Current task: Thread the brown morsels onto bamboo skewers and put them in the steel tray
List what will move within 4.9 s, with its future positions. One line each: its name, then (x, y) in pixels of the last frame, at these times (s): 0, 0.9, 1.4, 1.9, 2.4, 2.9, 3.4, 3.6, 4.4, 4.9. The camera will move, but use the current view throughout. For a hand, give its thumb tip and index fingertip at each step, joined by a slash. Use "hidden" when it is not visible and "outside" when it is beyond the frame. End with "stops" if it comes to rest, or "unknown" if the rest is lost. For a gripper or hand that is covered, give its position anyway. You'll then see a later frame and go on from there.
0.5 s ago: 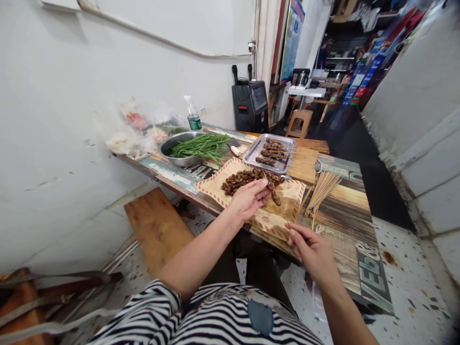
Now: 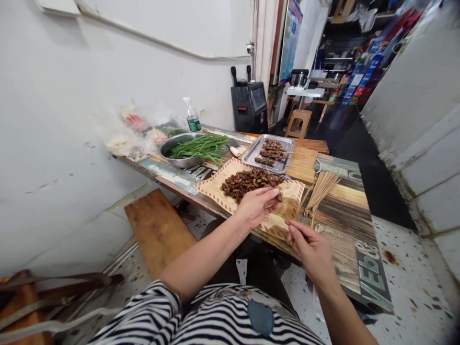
bamboo skewer with brown morsels: (284, 211) (280, 204) (280, 206) (281, 204) (296, 202) (297, 204) (280, 215) stops
brown morsel: (278, 197) (271, 183) (272, 186) (275, 190) (290, 185) (291, 187) (270, 199) stops
left hand: (280, 191)/(278, 190) (268, 177)/(269, 181) (271, 181)/(270, 181) (274, 182)/(273, 184) (267, 200)/(269, 198) (267, 203)/(270, 203) (259, 174)/(260, 177) stops
right hand: (290, 228)/(285, 221) (290, 230)/(285, 222) (289, 232)/(285, 225) (291, 229)/(286, 222) (305, 227)/(300, 222) (306, 229)/(300, 223) (295, 242)/(289, 234) stops

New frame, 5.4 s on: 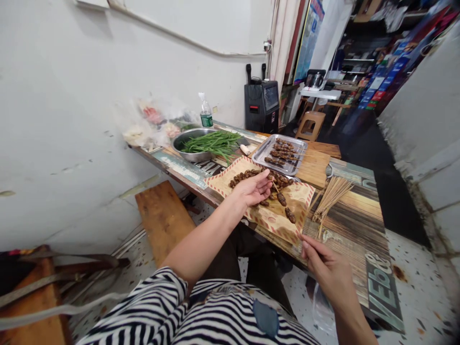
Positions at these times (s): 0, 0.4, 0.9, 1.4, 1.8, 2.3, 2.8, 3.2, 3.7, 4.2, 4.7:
brown morsel: (271, 177) (272, 177) (272, 178) (272, 178) (273, 178) (276, 181) (278, 181) (278, 182) stops
left hand: (270, 171)/(269, 176) (270, 171)/(269, 176) (271, 171)/(269, 176) (270, 171)/(269, 176) (273, 171)/(270, 174) (277, 173)/(273, 174) (279, 174)/(276, 176) (279, 177)/(275, 176) stops

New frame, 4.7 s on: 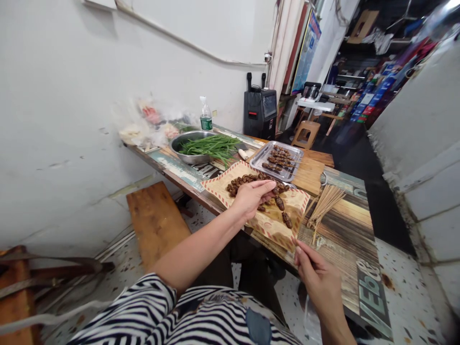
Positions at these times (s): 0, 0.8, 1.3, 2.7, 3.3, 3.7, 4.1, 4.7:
bamboo skewer with brown morsels: (286, 219) (285, 216) (285, 215) (280, 198) (279, 205) (280, 205) (281, 204) (277, 207)
brown morsel: (280, 203) (278, 200) (278, 200) (273, 189) (272, 193) (274, 193) (275, 193) (270, 196)
brown morsel: (275, 191) (274, 189) (273, 186) (267, 181) (269, 186) (270, 185) (272, 185) (263, 183)
left hand: (277, 184)/(275, 183) (277, 182)/(274, 182) (272, 180)/(271, 183) (266, 182)/(267, 182) (271, 186)/(269, 186) (273, 186)/(270, 186) (273, 186)/(272, 186) (263, 175)/(262, 178)
right hand: (297, 253)/(294, 241) (295, 247)/(292, 236) (296, 246)/(291, 237) (294, 223)/(289, 219) (292, 231)/(286, 225) stops

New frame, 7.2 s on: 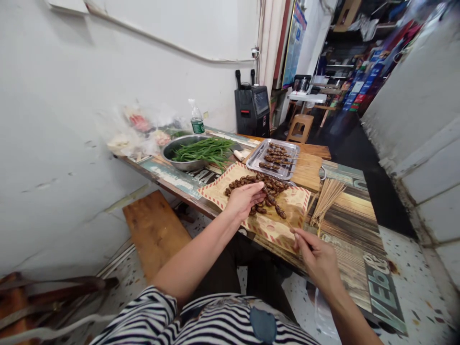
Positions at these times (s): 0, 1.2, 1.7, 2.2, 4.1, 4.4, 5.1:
bamboo skewer with brown morsels: (280, 211) (284, 149) (281, 149) (279, 149) hidden hidden hidden
bamboo skewer: hidden hidden hidden hidden hidden (343, 160) (265, 207)
left hand: (264, 184)/(263, 185) (240, 180)/(238, 171) (235, 182)/(236, 175) (235, 184)/(237, 178) (265, 194)/(264, 198) (274, 189)/(275, 189) (251, 181)/(254, 181)
right hand: (298, 236)/(291, 231) (301, 157)/(302, 158) unknown

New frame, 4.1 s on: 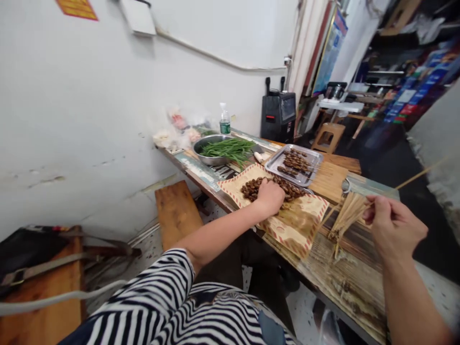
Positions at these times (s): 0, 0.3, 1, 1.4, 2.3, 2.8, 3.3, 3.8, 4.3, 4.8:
bamboo skewer: hidden (367, 170) (278, 207) (281, 213) (285, 215) (287, 218) (289, 216) (292, 219) (293, 224) (292, 224)
brown morsel: hidden hidden (271, 183) (271, 185) (274, 187) (276, 188) (280, 193) (283, 191) (286, 195) (286, 194)
left hand: (279, 196)/(277, 200) (288, 192)/(290, 192) (267, 180)/(270, 181) (268, 181)/(270, 185) (272, 182)/(275, 187) (274, 183)/(275, 188) (280, 187)/(281, 188) (282, 186)/(284, 190) (286, 193)/(285, 189) (286, 190)/(286, 190)

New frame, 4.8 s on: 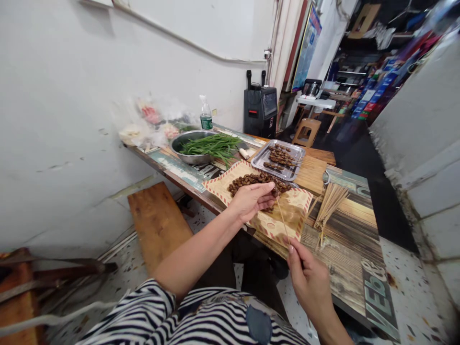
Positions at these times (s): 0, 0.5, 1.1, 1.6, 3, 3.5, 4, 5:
bamboo skewer: (283, 220) (281, 220) (280, 220) (283, 216) hidden (251, 200) (280, 209) (304, 220)
brown morsel: (275, 192) (276, 197) (275, 198) (275, 189) hidden hidden (279, 198) (301, 206)

